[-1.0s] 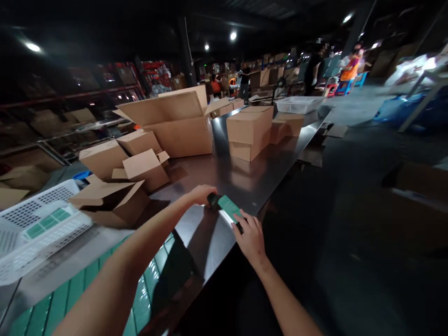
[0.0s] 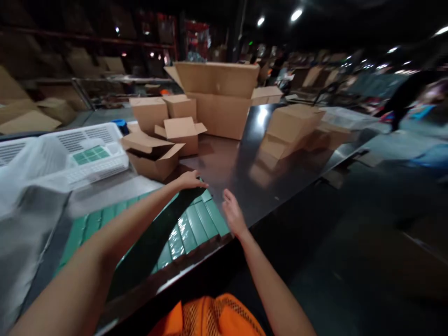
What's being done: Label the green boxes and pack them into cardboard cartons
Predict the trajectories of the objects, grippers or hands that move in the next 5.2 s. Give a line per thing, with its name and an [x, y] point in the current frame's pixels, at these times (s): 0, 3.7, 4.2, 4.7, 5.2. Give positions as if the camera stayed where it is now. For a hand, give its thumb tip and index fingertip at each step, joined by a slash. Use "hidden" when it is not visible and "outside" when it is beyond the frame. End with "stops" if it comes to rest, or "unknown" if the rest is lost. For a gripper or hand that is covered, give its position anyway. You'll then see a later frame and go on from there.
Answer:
white QR label backing sheet: hidden hidden [8, 170] [57, 252] [71, 203]
left hand: [208, 186]/[199, 175] [95, 223]/[106, 204] [82, 219]/[47, 209] [32, 220]/[47, 211] [45, 226]/[60, 213]

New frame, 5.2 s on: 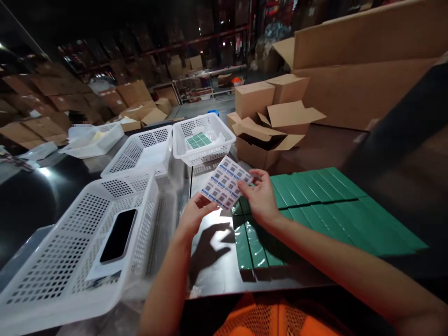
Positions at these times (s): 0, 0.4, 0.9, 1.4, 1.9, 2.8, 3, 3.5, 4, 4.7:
white QR label backing sheet: [225, 184] [200, 237] [212, 204] [214, 236] [197, 251] [199, 244] [211, 228] [214, 241] [213, 238] [209, 225]
QR code sticker: hidden hidden hidden [218, 203] [214, 210] [220, 204] [241, 177] [241, 193] stops
QR code sticker: hidden hidden hidden [209, 202] [207, 208] [213, 204] [215, 207] [218, 210] [217, 206] [240, 235]
QR code sticker: hidden hidden hidden [200, 200] [199, 204] [205, 201] [208, 203] [211, 206] [211, 205] [202, 200]
left hand: [216, 199]/[212, 189] [195, 224]/[200, 199] [200, 201]/[190, 181] [202, 200]/[199, 205] [203, 205]/[198, 207] [210, 200]/[204, 205] [212, 204]/[205, 207] [214, 207]/[208, 210] [213, 205]/[206, 208] [204, 202]/[198, 204]
right hand: [237, 183]/[248, 175] [221, 220]/[222, 198] [221, 203]/[220, 190] [225, 202]/[227, 200] [232, 195]/[234, 181] [223, 196]/[226, 196] [236, 180]/[241, 176] [239, 193]/[242, 177] [220, 203]/[222, 203] [235, 230]/[239, 209]

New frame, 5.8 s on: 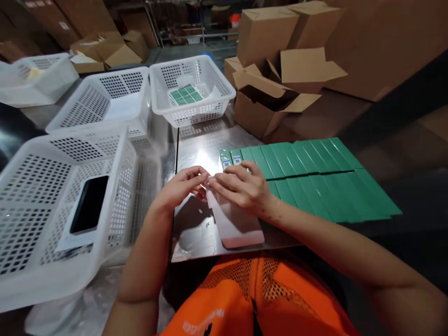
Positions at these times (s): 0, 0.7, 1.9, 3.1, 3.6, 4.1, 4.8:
white QR label backing sheet: [234, 222] [167, 229] [205, 209] [247, 276] [236, 256] [225, 256] [223, 251]
QR code sticker: [209, 179] [251, 193] [246, 199] stops
QR code sticker: hidden hidden hidden [279, 210] [292, 189] [263, 198] [261, 198]
QR code sticker: hidden hidden hidden [266, 205] [245, 202] [243, 230] [246, 216]
QR code sticker: hidden hidden hidden [262, 204] [237, 199] [235, 220] [238, 209]
QR code sticker: hidden hidden hidden [246, 199] [223, 194] [224, 212] [228, 205]
left hand: [214, 174]/[208, 182] [207, 189]/[202, 195] [235, 183]/[214, 189] [253, 208]/[244, 192] [234, 201]/[220, 204] [227, 221]/[219, 221] [234, 212]/[222, 215]
right hand: [218, 185]/[209, 187] [248, 190]/[251, 189] [262, 225]/[252, 191] [293, 214]/[276, 206] [289, 196]/[291, 198] [265, 194]/[256, 176] [250, 210]/[250, 201]

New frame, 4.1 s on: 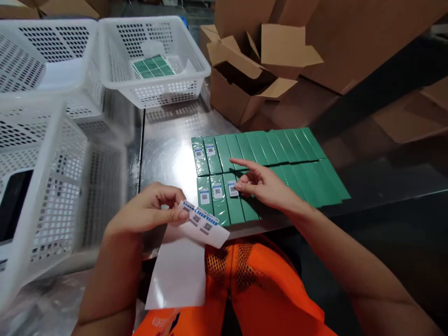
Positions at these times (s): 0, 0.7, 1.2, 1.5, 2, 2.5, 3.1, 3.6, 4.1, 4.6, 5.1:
white QR label backing sheet: [183, 257] [183, 250] [179, 249] [178, 244] [183, 244] [189, 241] [189, 241] [189, 241] [196, 245] [194, 248] [198, 244]
QR code sticker: [208, 225] [213, 210] [227, 140] [224, 147] stops
QR code sticker: [197, 217] [202, 204] [201, 201] [199, 203] [199, 195] [229, 143] [234, 147] stops
QR code sticker: [188, 208] [193, 199] [192, 195] [190, 198] [189, 191] [192, 185] [195, 187] [194, 185] [235, 175] [245, 186] [245, 187]
left hand: [189, 217]/[181, 218] [198, 208]/[186, 210] [197, 201]/[181, 205] [194, 204]/[180, 208] [193, 195]/[181, 200] [196, 193]/[183, 196] [198, 195]/[185, 199] [197, 190]/[188, 194] [200, 191]/[193, 200] [202, 194]/[195, 204] [190, 181]/[192, 183]
right hand: [234, 185]/[228, 166] [217, 204]/[218, 194] [224, 141]/[224, 127] [222, 145]/[227, 122] [214, 150]/[220, 136] [231, 142]/[237, 142] [232, 145]/[237, 125] [198, 188]/[198, 179] [236, 176]/[237, 176] [244, 186]/[245, 164] [248, 184]/[251, 178]

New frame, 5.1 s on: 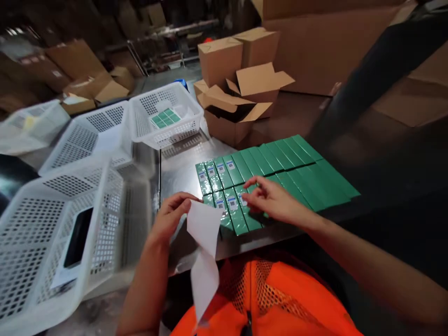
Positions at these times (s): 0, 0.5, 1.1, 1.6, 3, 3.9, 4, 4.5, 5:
white QR label backing sheet: [204, 252] [232, 266] [259, 271] [250, 262] [234, 260] [237, 264] [235, 263] [230, 262] [238, 259]
QR code sticker: hidden hidden [253, 221] [257, 222] [254, 196] stops
QR code sticker: hidden hidden [244, 225] [246, 224] [239, 232] [241, 161] [240, 160] [237, 163] [237, 163]
QR code sticker: hidden hidden [239, 227] [239, 225] [228, 232] [224, 229] [224, 229] [222, 229] [247, 166]
QR code sticker: hidden hidden [221, 229] [221, 227] [218, 235] [216, 230] [216, 230] [215, 230] [212, 225]
left hand: [192, 199]/[196, 201] [218, 230]/[224, 230] [235, 232]/[226, 226] [230, 229]/[217, 234] [226, 233]/[214, 246] [225, 228]/[215, 239] [225, 227]/[216, 238] [224, 226]/[215, 238] [219, 224]/[210, 232]
right hand: [240, 194]/[244, 190] [246, 222]/[249, 201] [255, 226]/[252, 214] [257, 224]/[260, 231] [253, 196]/[260, 183] [238, 160]/[240, 148] [237, 161]/[240, 148] [230, 169]/[234, 162] [247, 163]/[250, 162]

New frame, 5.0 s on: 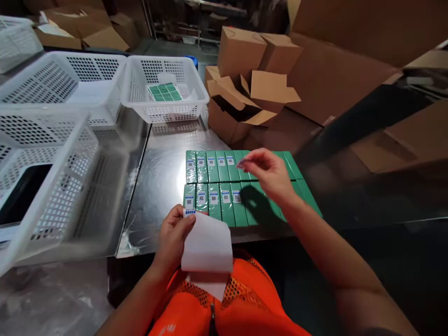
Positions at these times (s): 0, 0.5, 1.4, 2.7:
white QR label backing sheet: [208, 251] [210, 252] [205, 256] [188, 275]
QR code sticker: [190, 214] [195, 216] [195, 220] [247, 195]
left hand: [198, 214]/[185, 220] [203, 216]/[194, 226] stops
right hand: [242, 163]/[244, 162] [237, 158]/[247, 141] [198, 225]/[195, 226] [245, 192]/[254, 180]

